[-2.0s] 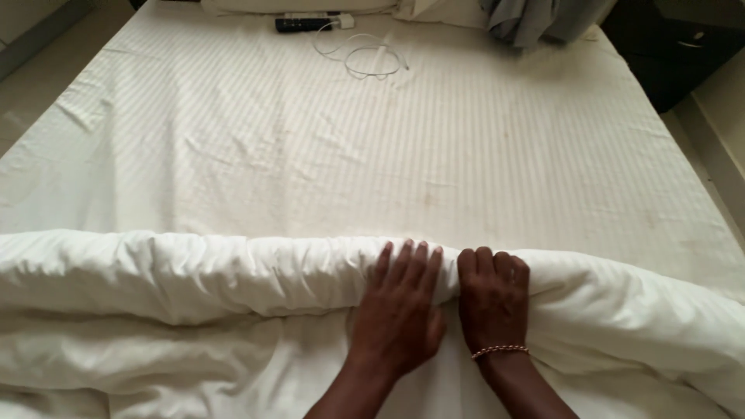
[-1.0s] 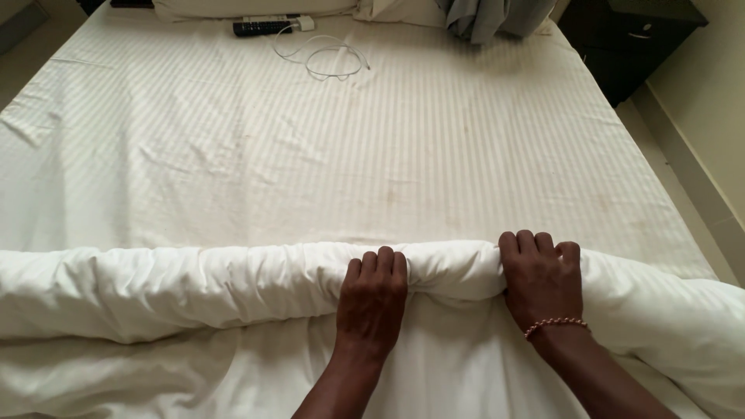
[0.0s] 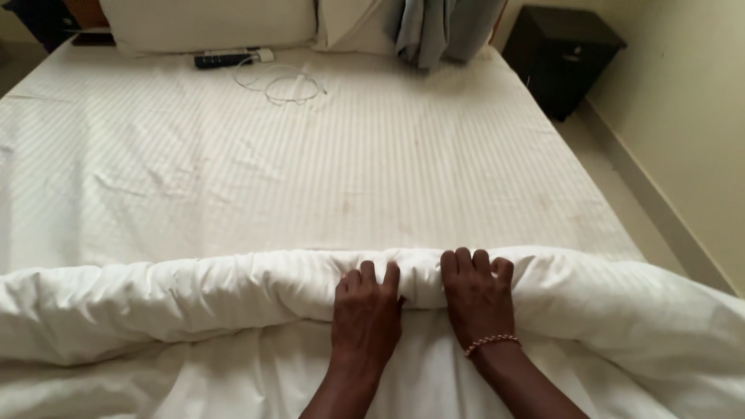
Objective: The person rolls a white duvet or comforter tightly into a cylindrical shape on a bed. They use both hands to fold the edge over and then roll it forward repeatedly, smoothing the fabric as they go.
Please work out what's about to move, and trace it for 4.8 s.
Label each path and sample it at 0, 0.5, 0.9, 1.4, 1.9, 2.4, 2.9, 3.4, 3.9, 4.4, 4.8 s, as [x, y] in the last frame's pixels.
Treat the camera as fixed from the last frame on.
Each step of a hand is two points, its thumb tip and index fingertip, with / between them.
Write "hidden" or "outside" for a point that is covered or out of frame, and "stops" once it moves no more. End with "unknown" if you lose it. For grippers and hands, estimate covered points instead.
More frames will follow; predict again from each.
white duvet: [274, 308] [280, 325] [289, 327] [297, 314] [296, 319] [303, 328] [298, 325] [293, 335] [296, 350] [303, 350] [307, 362]
left hand: [405, 298]/[389, 259] [395, 302]/[397, 286] [404, 327]/[407, 304] [496, 327]/[498, 282] [483, 321]/[487, 307] [511, 354]/[499, 318] [499, 335]/[486, 330] [492, 367]/[491, 363] [494, 382]/[493, 381] [494, 393]/[494, 358] [443, 359]/[415, 290]
right hand: [454, 279]/[451, 262] [526, 309]/[513, 258] [533, 299]/[529, 290] [537, 315]/[532, 294] [620, 328]/[592, 274] [619, 311]/[621, 302] [659, 345]/[625, 281] [680, 331]/[672, 321] [615, 364]/[628, 308] [530, 336]/[522, 322] [526, 338]/[523, 329]

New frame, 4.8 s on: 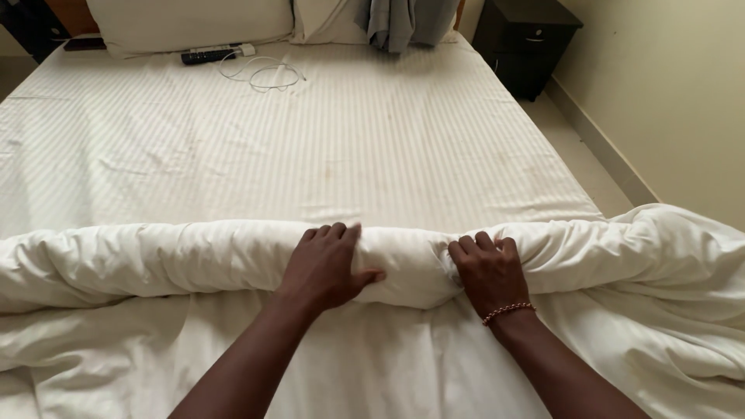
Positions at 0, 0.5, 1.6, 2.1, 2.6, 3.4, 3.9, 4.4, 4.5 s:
white duvet: [274, 285] [273, 301] [289, 295] [295, 298] [299, 306] [289, 309] [273, 314] [265, 316] [263, 319]
left hand: [386, 271]/[361, 218] [374, 287]/[361, 280] [329, 306]/[337, 265] [318, 298]/[327, 281] [318, 321]/[312, 265] [247, 320]/[250, 304] [236, 333]/[241, 277] [147, 309]/[167, 293] [153, 315]/[165, 307]
right hand: [463, 258]/[460, 251] [463, 260]/[456, 235] [389, 274]/[386, 271] [378, 294]/[366, 258] [342, 298]/[342, 289] [323, 301]/[312, 270] [278, 302]/[277, 301] stops

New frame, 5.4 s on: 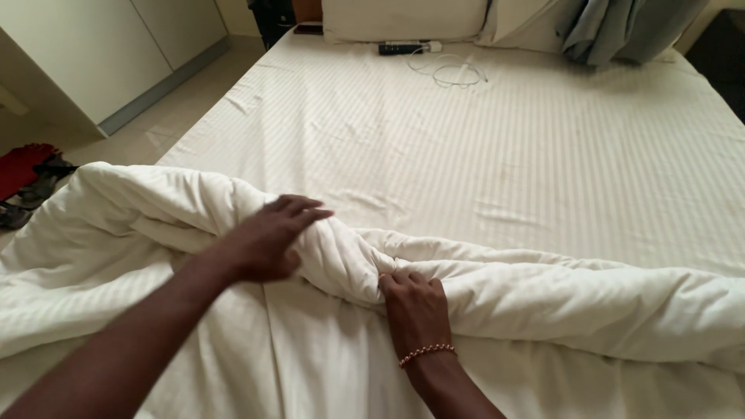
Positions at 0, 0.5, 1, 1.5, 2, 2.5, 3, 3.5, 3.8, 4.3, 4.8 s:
white duvet: [431, 308] [426, 309] [421, 305] [417, 305] [419, 308] [411, 303] [415, 303] [414, 305] [413, 306] [408, 306] [404, 296]
left hand: [298, 260]/[335, 213] [281, 251]/[283, 246] [275, 267]/[276, 266] [261, 247]/[281, 228] [253, 259]/[249, 236] [247, 265]/[253, 233] [216, 243]/[250, 213] [216, 239]/[241, 209] [203, 250]/[208, 237] [201, 261]/[213, 233] [196, 248]/[206, 236]
right hand: [391, 292]/[386, 284] [387, 294]/[382, 280] [349, 285]/[344, 263] [347, 279]/[349, 263] [348, 277]/[351, 249] [338, 292]/[345, 274] [342, 283]/[344, 264] [340, 284]/[343, 265] [340, 284]/[342, 263] [338, 280]/[335, 253] [312, 279]/[314, 259]

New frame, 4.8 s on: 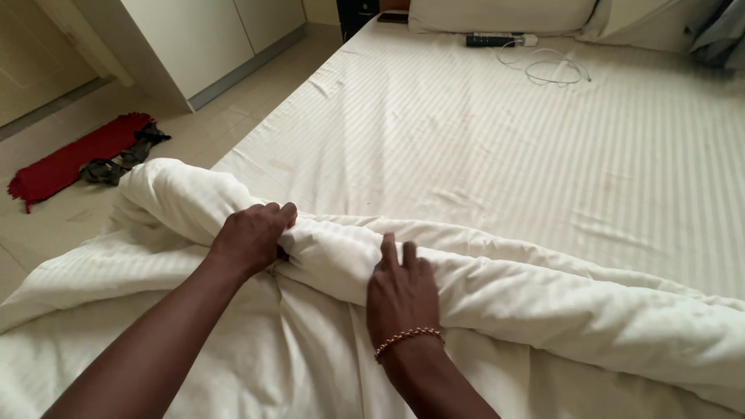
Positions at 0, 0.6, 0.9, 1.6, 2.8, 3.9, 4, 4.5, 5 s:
white duvet: [483, 317] [483, 320] [486, 322] [480, 319] [479, 317] [481, 317] [481, 314] [483, 319] [482, 334]
left hand: [274, 236]/[284, 226] [261, 248]/[268, 242] [267, 250]/[278, 225] [258, 231]/[270, 212] [222, 222]/[210, 217] [287, 262]/[293, 240] [314, 270]/[329, 232] [316, 272]/[323, 262] [321, 273]/[322, 257]
right hand: [387, 284]/[390, 263] [372, 288]/[367, 248] [369, 289]/[371, 258] [367, 278]/[371, 248] [366, 280]/[369, 249] [367, 283]/[369, 251] [366, 282]/[368, 249] [391, 286]/[389, 261] [415, 302]/[429, 292]

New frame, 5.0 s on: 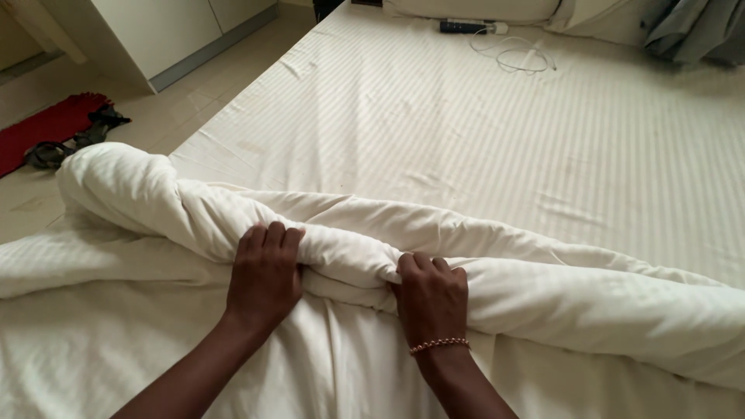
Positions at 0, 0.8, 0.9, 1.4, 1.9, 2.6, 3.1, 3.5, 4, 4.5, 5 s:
white duvet: [454, 308] [451, 307] [451, 308] [454, 324] [456, 331] [476, 334] [477, 337] [491, 346] [501, 353] [506, 359] [513, 351]
left hand: [297, 251]/[298, 236] [370, 271]/[379, 264] [371, 272]/[380, 264] [430, 313]/[433, 251] [431, 311]/[447, 298] [512, 349]/[511, 295] [501, 341]/[511, 337] [526, 367]/[530, 336] [562, 368]/[565, 358] [561, 379]/[565, 362] outside/[643, 375]
right hand: [391, 280]/[404, 270] [436, 290]/[438, 259] [447, 290]/[453, 259] [455, 302]/[457, 301] [505, 321]/[511, 291] [532, 330]/[540, 335] [573, 354]/[571, 315] [591, 359]/[601, 353] [606, 380]/[610, 372] [659, 395]/[661, 360] [662, 418]/[668, 412]

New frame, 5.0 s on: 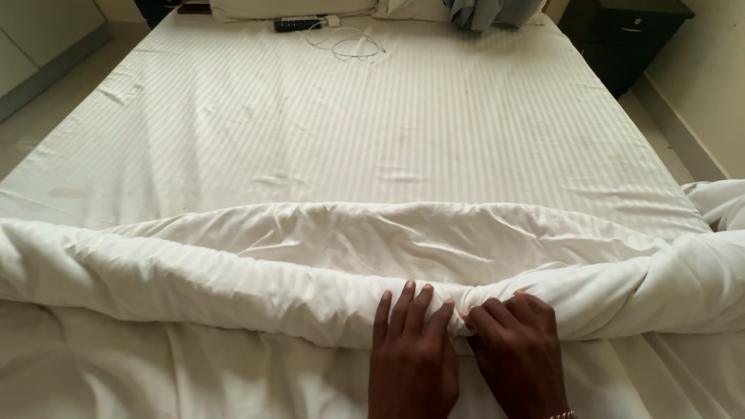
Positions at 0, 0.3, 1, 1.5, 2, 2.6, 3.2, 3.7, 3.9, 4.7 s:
left hand: [448, 336]/[443, 297] [459, 329]/[449, 309] [477, 330]/[460, 305] [502, 338]/[504, 315] [494, 338]/[501, 313] [543, 344]/[540, 312] [538, 350]/[536, 316] [541, 359]/[538, 318] [535, 354]/[537, 321] [542, 355]/[539, 320]
right hand: [469, 328]/[471, 321] [475, 335]/[472, 312] [528, 322]/[529, 306] [540, 340]/[537, 320] [557, 321]/[556, 298] [572, 340]/[580, 328] [684, 319]/[643, 276] [691, 342]/[690, 341] [712, 337]/[695, 307] outside

